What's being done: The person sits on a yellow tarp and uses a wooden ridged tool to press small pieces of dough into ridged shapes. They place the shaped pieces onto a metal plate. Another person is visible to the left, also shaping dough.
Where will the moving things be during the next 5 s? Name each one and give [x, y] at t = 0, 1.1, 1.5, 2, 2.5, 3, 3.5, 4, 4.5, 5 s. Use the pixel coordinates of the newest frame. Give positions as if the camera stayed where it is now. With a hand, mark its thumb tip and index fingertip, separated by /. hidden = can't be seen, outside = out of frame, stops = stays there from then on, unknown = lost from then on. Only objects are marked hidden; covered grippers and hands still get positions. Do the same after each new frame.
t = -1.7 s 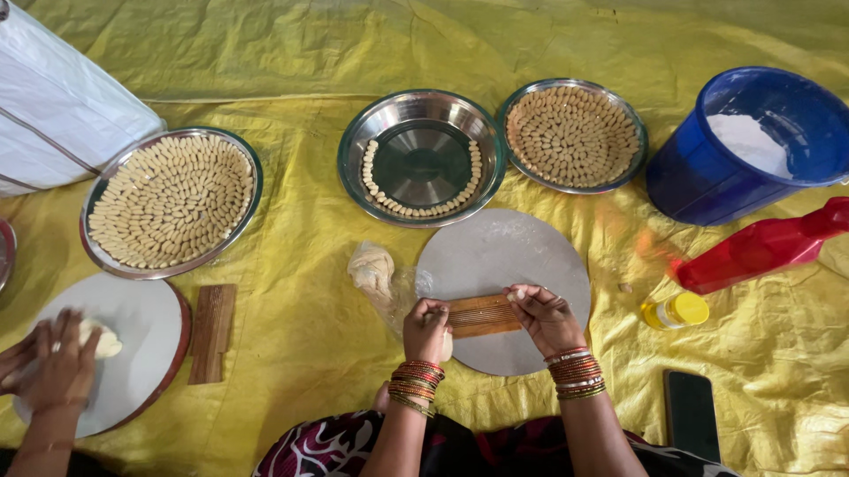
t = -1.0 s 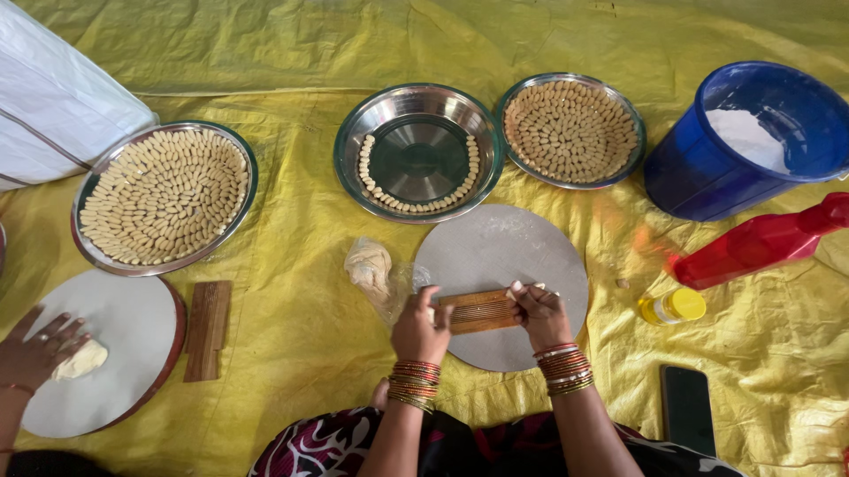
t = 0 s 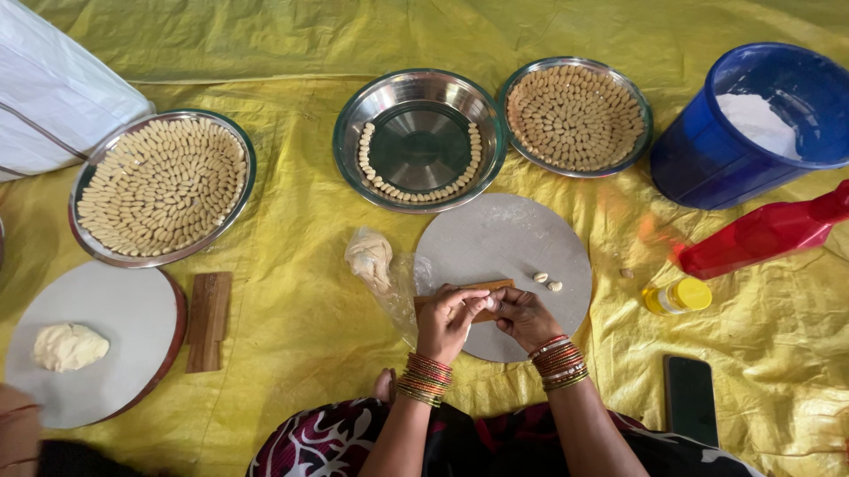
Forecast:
palm-sized dough lump: hidden [455, 313] [447, 309] [422, 308] [457, 332] [456, 331] [451, 326] [443, 321] [453, 327] [455, 327]
small dough piece: [491, 303] [487, 306] [487, 302] [501, 296] [490, 295] [478, 293] [465, 292] [449, 286] [466, 295] [470, 294]
left hand: [484, 301]/[484, 293] [489, 307]/[485, 296] [476, 298]/[471, 292] [439, 294]/[436, 293] [470, 297]/[471, 303] [470, 300]/[470, 305] [461, 293]/[463, 294] [445, 287]/[447, 283] [464, 298]/[466, 294] [465, 297]/[465, 297]
right hand: [492, 302]/[491, 303] [493, 304]/[485, 296] [495, 301]/[488, 296] [502, 295]/[494, 288] [481, 308]/[478, 297] [483, 304]/[481, 295] [500, 286]/[492, 289] [459, 350]/[453, 353] [482, 300]/[477, 295] [487, 297]/[478, 293]

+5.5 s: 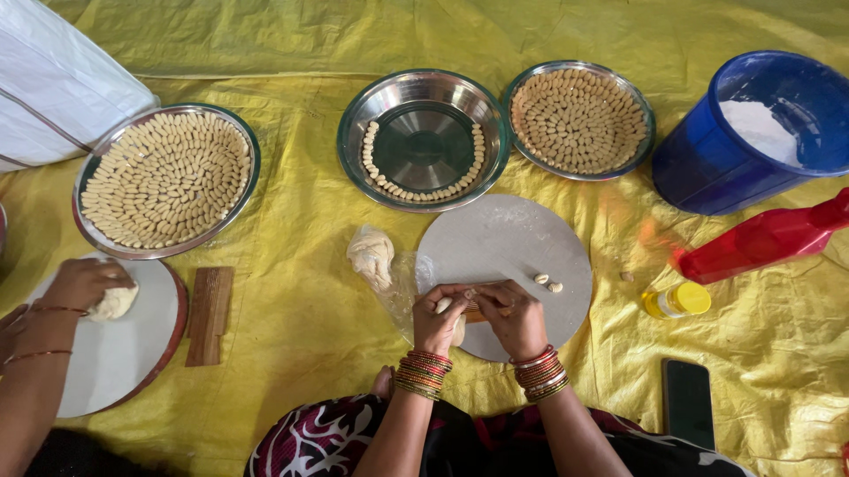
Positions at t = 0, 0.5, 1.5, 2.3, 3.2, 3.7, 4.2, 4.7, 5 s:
palm-sized dough lump: [454, 322] [458, 324] [450, 320] hidden [437, 308] [428, 305] [423, 306] [420, 302] [418, 300]
small dough piece: [482, 292] [492, 291] [481, 302] [499, 286] [491, 295] [479, 302] [482, 300] stops
left hand: [468, 297]/[467, 291] [472, 299]/[471, 292] [456, 290]/[454, 285] [432, 312]/[408, 297] [457, 293]/[444, 305] [450, 295]/[437, 308] [446, 295]/[429, 310] [443, 294]/[425, 308] [441, 290]/[427, 305]
right hand: [479, 300]/[479, 288] [499, 290]/[490, 294] [486, 303]/[479, 291] [507, 289]/[501, 280] [502, 295]/[495, 294] [486, 301]/[486, 299] [491, 299]/[489, 296] [496, 298]/[495, 296] [505, 296]/[496, 295]

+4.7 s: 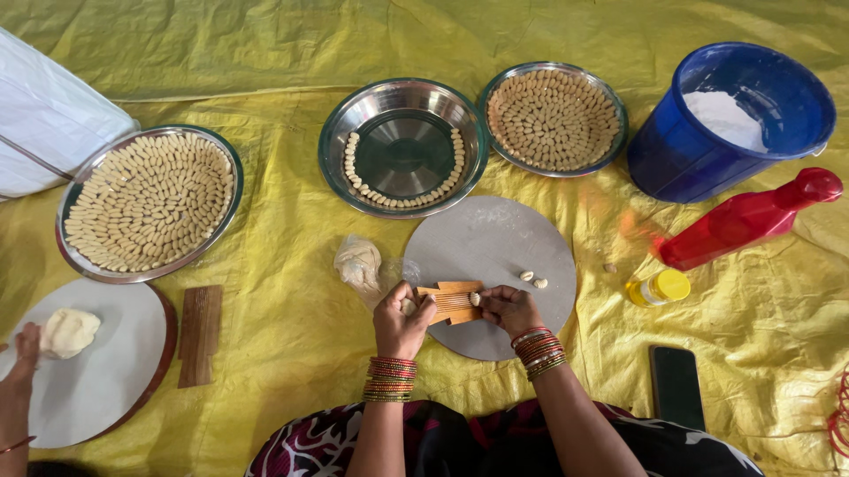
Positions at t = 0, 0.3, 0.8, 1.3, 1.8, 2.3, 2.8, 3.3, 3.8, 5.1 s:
palm-sized dough lump: [407, 306] [405, 304] [400, 305] [418, 321] [449, 325] [454, 323] [451, 325] [413, 319] [423, 323] [460, 329]
small dough piece: [475, 298] [477, 299] [500, 288] [524, 276] stops
left hand: [429, 297]/[413, 311] [427, 293]/[414, 308] [420, 290]/[413, 303] [416, 283]/[417, 279] [440, 283]/[456, 275] [467, 300]/[464, 286] [465, 311]/[465, 284] [421, 286]/[417, 303] [421, 287]/[422, 288] [477, 320]/[479, 303]
right hand: [485, 298]/[483, 296] [493, 295]/[484, 295] [511, 282]/[506, 280] [527, 269]/[522, 261] [458, 316]/[450, 301] [467, 306]/[467, 297] [503, 281]/[502, 275] [513, 293]/[497, 278] [504, 283]/[498, 282] [509, 274]/[507, 268]

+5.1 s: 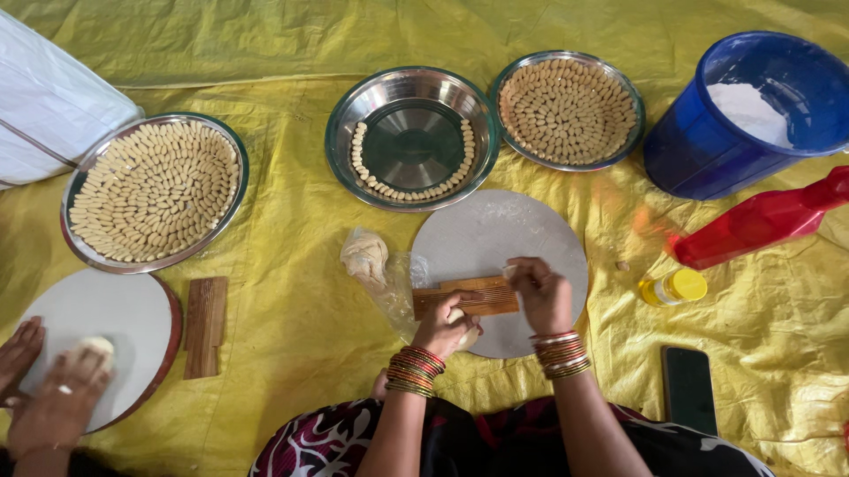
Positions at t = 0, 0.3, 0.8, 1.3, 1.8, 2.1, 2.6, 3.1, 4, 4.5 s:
ridged wooden tool: [470, 297] [470, 297] [470, 297] [466, 300] [461, 302] [452, 301] [448, 300] [455, 302] stops
palm-sized dough lump: [462, 327] [449, 319] [411, 307] [406, 310] [408, 306] stops
small dough piece: [509, 272] [517, 270] [516, 274] [514, 278] [503, 287] [472, 297] [470, 297] [475, 297] [487, 294] [492, 294]
left hand: [479, 319]/[481, 301] [480, 311]/[456, 293] [432, 300]/[413, 279] [428, 308]/[405, 299] [433, 285]/[424, 294] [437, 285]/[427, 296] [432, 288]/[421, 295] stops
right hand: [512, 272]/[509, 267] [524, 278]/[517, 266] [522, 274]/[521, 267] [515, 275]/[509, 273] [501, 286]/[492, 284] [475, 298]/[473, 291] [472, 296]/[474, 289] [481, 295]/[480, 291] [498, 294]/[496, 291] [485, 293]/[490, 288]

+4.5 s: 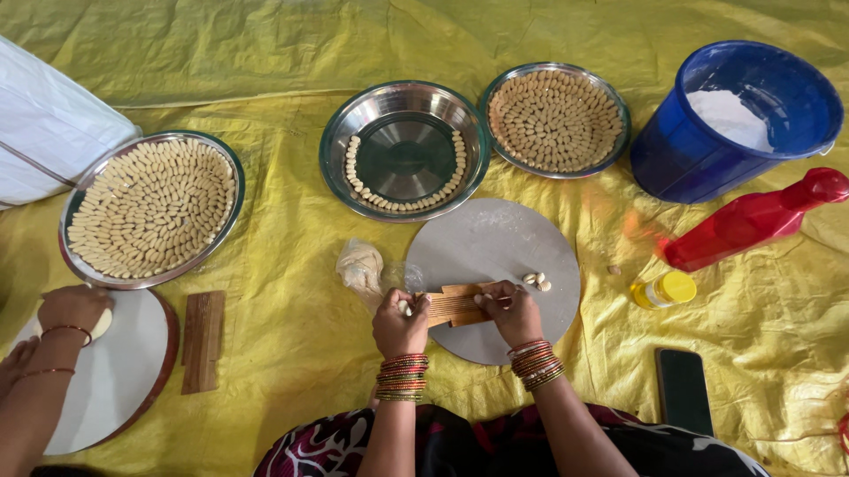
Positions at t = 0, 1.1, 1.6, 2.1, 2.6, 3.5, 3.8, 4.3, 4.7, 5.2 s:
palm-sized dough lump: [406, 310] [444, 323] [456, 331] [450, 313] [439, 315] [440, 330] [461, 305] [436, 315] [432, 314] [437, 331]
small dough piece: [488, 299] [505, 262] stops
left hand: [427, 295]/[414, 305] [442, 290]/[452, 289] [463, 304]/[467, 305] [470, 296]/[464, 285] [444, 299]/[441, 281] [448, 292]/[440, 304] [475, 309]/[455, 273] [446, 308]/[428, 291] [421, 313]/[420, 301] [435, 304]/[439, 307]
right hand: [481, 299]/[487, 294] [448, 324]/[443, 307] [469, 321]/[464, 312] [478, 299]/[473, 289] [520, 288]/[506, 273] [515, 273]/[506, 277] [496, 290]/[491, 281] [508, 282]/[505, 277] [508, 278]/[496, 277] [510, 284]/[505, 285]

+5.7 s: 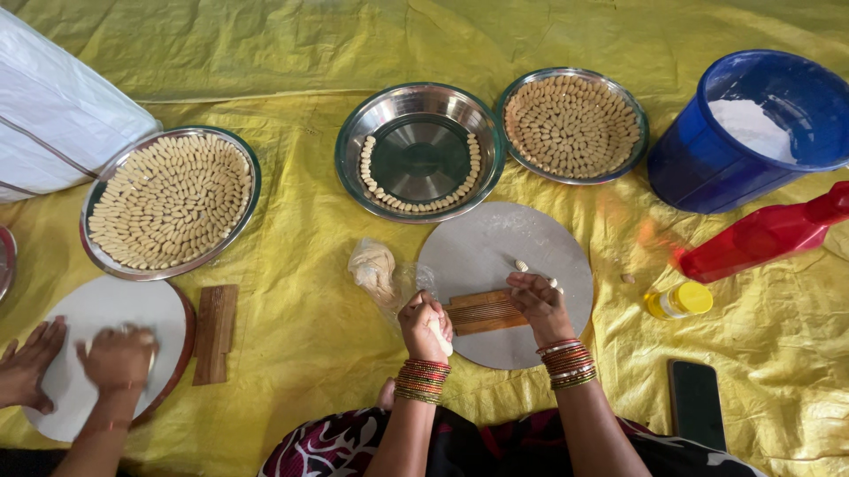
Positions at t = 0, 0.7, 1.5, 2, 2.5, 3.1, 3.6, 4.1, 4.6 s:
palm-sized dough lump: [438, 331] [434, 312] [435, 308] [455, 337] [455, 332] [429, 325] [419, 313] [421, 309] [432, 305]
small dough piece: [516, 290] [512, 285] [492, 296] hidden hidden [505, 288] [510, 291] [507, 291] [490, 300]
left hand: [433, 310]/[432, 315] [453, 311]/[435, 280] [456, 292]/[445, 303] [468, 297]/[470, 313] [471, 304]/[474, 310] [423, 297]/[417, 302] [425, 303]/[408, 292] [448, 301]/[433, 314] [456, 295]/[441, 309]
right hand: [521, 290]/[515, 278] [518, 288]/[512, 278] [521, 282]/[499, 294] [479, 308]/[473, 297] [480, 308]/[479, 299] [534, 280]/[515, 285] [515, 287]/[512, 285] [509, 292]/[506, 292] [494, 299]/[491, 294]

